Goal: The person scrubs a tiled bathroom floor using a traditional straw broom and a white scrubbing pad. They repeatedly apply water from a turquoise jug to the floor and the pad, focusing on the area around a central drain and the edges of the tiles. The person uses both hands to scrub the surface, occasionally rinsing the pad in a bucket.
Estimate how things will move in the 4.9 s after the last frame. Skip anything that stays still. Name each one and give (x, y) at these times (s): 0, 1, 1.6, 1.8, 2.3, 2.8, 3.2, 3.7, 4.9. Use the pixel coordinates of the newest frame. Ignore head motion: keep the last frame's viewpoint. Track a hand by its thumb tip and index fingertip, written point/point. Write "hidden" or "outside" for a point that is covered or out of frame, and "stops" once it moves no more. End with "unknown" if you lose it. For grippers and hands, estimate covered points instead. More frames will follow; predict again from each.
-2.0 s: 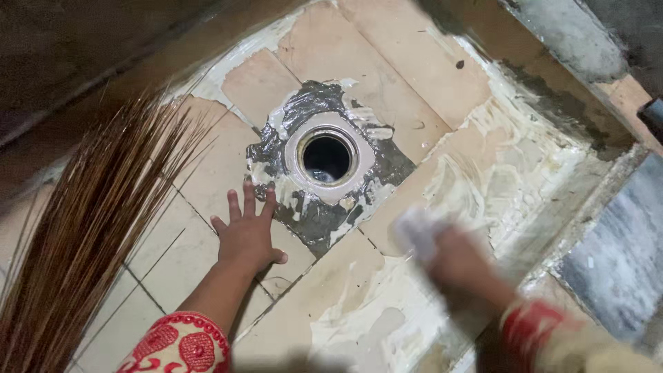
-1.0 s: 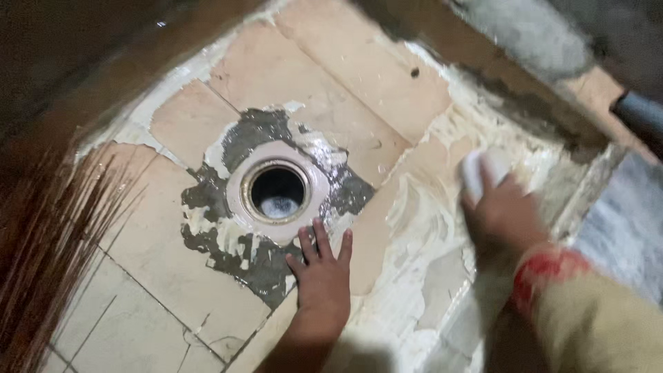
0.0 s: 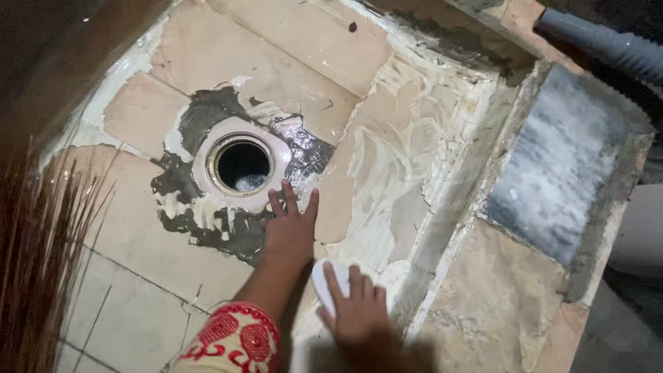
white scrubbing brush: (335, 286) (324, 303) (341, 297) (359, 269) (371, 302) (419, 213) (397, 257) (392, 264) (404, 189)
left hand: (305, 243)/(314, 184) (286, 278)/(301, 213) (286, 263)/(304, 214) (282, 271)/(296, 216) (275, 279)/(291, 213) (280, 291)/(292, 218) (294, 259)/(303, 206) (312, 230)/(329, 193) (334, 234)/(339, 168)
right hand: (325, 300)/(336, 257) (327, 325)/(323, 275) (338, 307)/(349, 261) (354, 285)/(358, 242) (323, 339)/(331, 289) (372, 225)/(371, 214) (347, 275)/(353, 238) (362, 288)/(350, 248) (374, 211)/(392, 172)

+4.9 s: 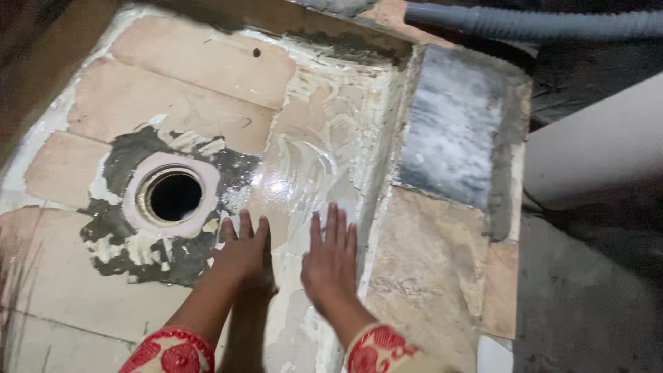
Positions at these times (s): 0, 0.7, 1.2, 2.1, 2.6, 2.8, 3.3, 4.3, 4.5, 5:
white scrubbing brush: (336, 220) (384, 74) (352, 182) (356, 185) (381, 60) (375, 77) (370, 129) (362, 54) (382, 56) (330, 34)
left hand: (273, 284)/(267, 214) (298, 250)/(292, 188) (299, 254)/(289, 187) (295, 243)/(290, 181) (295, 233)/(289, 177) (300, 246)/(289, 174) (308, 238)/(294, 163) (291, 206)/(291, 181) (288, 196)/(291, 167) (289, 210)/(293, 186)
right hand: (311, 249)/(320, 206) (359, 101)/(367, 66) (323, 200)/(339, 163) (335, 198)/(346, 161) (362, 83)/(368, 48) (360, 103)/(360, 68) (349, 141)/(363, 108) (354, 78)/(347, 55) (364, 81)/(369, 52) (323, 65)/(316, 40)

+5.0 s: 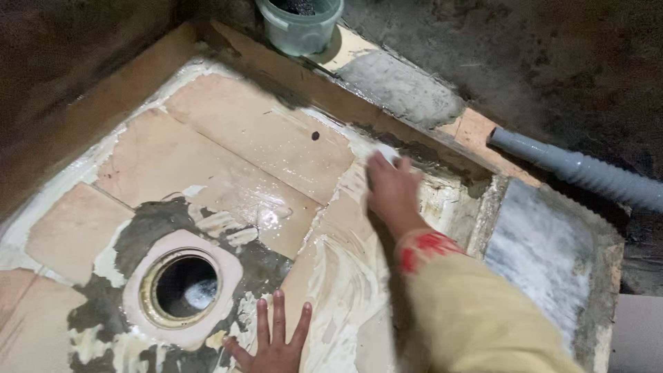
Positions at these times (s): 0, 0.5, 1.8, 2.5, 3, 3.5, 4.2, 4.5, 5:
white scrubbing brush: (385, 162) (430, 224) (367, 155) (416, 166) (395, 193) (187, 234) (217, 252) (156, 225) (127, 204)
left hand: (295, 341)/(306, 307) (303, 322)/(320, 285) (316, 327)/(330, 290) (315, 322)/(324, 294) (292, 329)/(302, 298) (285, 366)/(282, 302) outside/(80, 304) outside/(89, 302) (134, 371)/(89, 301)
right hand: (371, 188)/(370, 163) (405, 241)/(417, 213) (347, 173)/(353, 148) (381, 180)/(400, 158) (370, 213)/(376, 186) (205, 260)/(182, 228) (231, 286)/(207, 261) (183, 255)/(165, 243) (148, 224)/(128, 214)

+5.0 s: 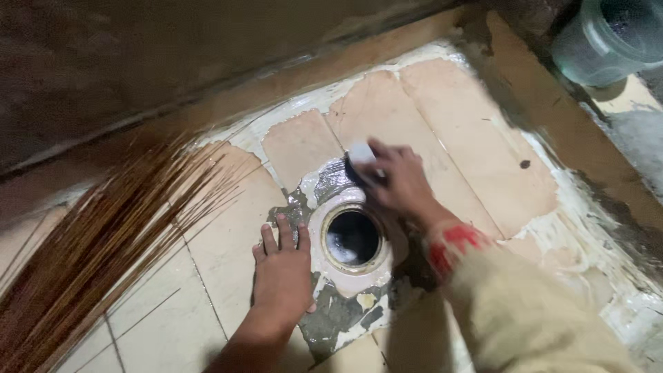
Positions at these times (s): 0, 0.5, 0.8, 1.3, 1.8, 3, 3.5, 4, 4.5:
white scrubbing brush: (363, 160) (419, 200) (438, 197) (474, 161) (521, 178) (305, 196) (318, 148) (420, 87) (234, 167)
left hand: (305, 307)/(296, 223) (302, 317)/(297, 234) (311, 304)/(300, 230) (294, 317)/(288, 231) (311, 297)/(300, 222) (314, 295)/(304, 221) (306, 269)/(303, 236) (313, 264)/(309, 233) (294, 301)/(292, 252)
right hand: (368, 187)/(357, 169) (415, 228)/(410, 207) (421, 216)/(424, 196) (459, 189)/(459, 168) (496, 190)/(514, 171) (324, 216)/(300, 198) (328, 202)/(305, 173) (390, 124)/(406, 92) (254, 199)/(229, 167)

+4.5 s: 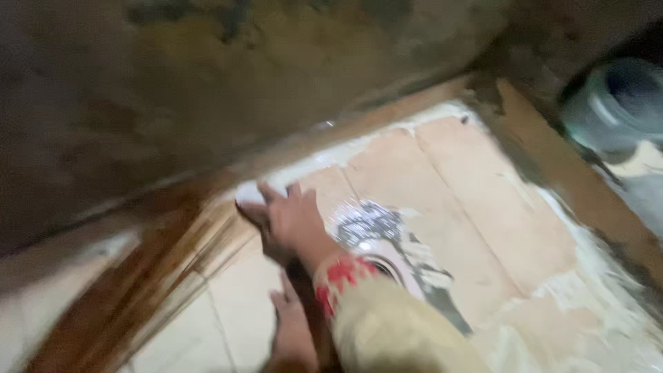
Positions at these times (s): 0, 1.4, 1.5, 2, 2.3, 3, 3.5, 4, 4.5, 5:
white scrubbing brush: (255, 198) (625, 325) (614, 296) (608, 295) (569, 223) (574, 232) outside outside outside outside
left hand: (311, 329)/(308, 279) (326, 354)/(318, 266) (327, 353)/(317, 264) (328, 347)/(322, 260) (326, 355)/(319, 266) (319, 355)/(315, 267) outside/(328, 285) outside outside outside
right hand: (273, 228)/(250, 198) (590, 321)/(619, 305) (569, 285)/(596, 273) (586, 302)/(599, 282) (553, 248)/(558, 225) (562, 257)/(558, 232) outside outside outside outside

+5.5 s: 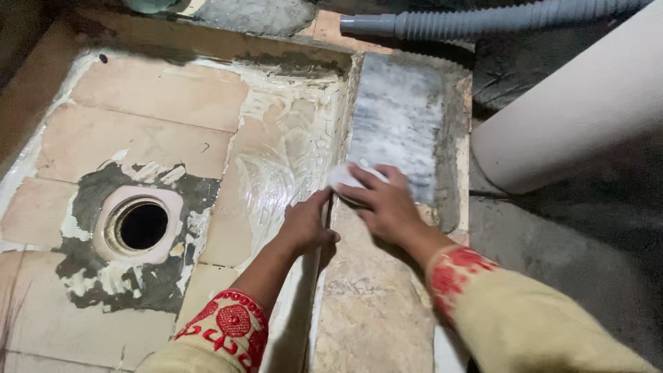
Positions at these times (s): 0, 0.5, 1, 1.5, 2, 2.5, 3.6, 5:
white scrubbing brush: (351, 180) (367, 192) (426, 184) (394, 233) (382, 271) (376, 83) (281, 222) outside
left hand: (337, 240)/(326, 185) (339, 245)/(312, 180) (333, 241)/(327, 180) (328, 214)/(343, 196) (337, 217)/(349, 190) (356, 225)/(357, 196) (233, 364)/(230, 313) outside
right hand: (365, 216)/(349, 192) (380, 231)/(360, 206) (423, 203)/(410, 180) (405, 263)/(389, 246) (391, 287)/(375, 275) (380, 113)/(371, 83) (293, 231)/(257, 215) outside

